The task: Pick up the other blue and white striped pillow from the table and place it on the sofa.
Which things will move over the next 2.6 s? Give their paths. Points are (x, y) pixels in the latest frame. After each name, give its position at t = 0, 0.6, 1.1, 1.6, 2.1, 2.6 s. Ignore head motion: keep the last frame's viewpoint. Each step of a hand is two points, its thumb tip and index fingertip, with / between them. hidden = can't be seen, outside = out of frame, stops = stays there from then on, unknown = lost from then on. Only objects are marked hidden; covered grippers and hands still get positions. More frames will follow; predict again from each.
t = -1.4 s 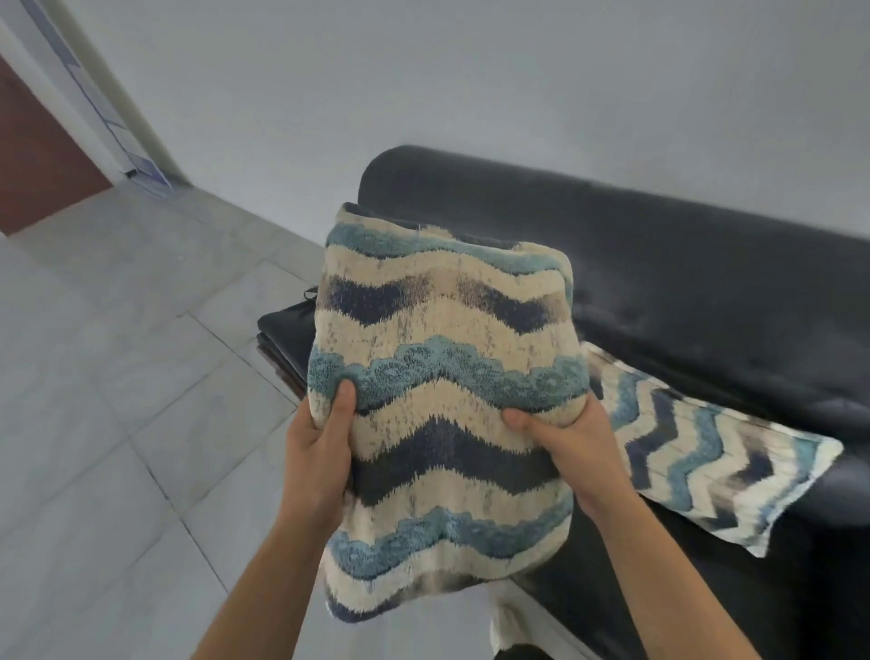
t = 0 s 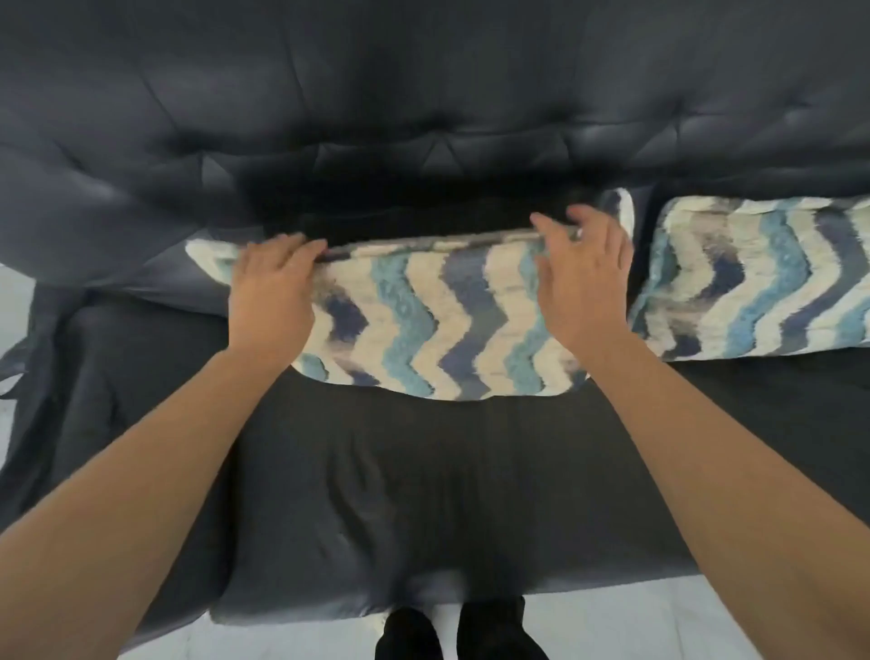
blue and white zigzag striped pillow: (432, 316) (428, 289) (407, 289) (417, 278) (405, 270) (406, 273)
left hand: (299, 290)/(312, 245) (326, 307)/(294, 298) (302, 316)/(232, 290) (302, 296)/(287, 255) (376, 344)/(331, 319) (307, 365)/(267, 377)
right hand: (545, 268)/(545, 224) (505, 345)/(560, 336) (429, 312)/(455, 272) (497, 262)/(526, 203) (405, 351)/(404, 320) (492, 333)/(555, 319)

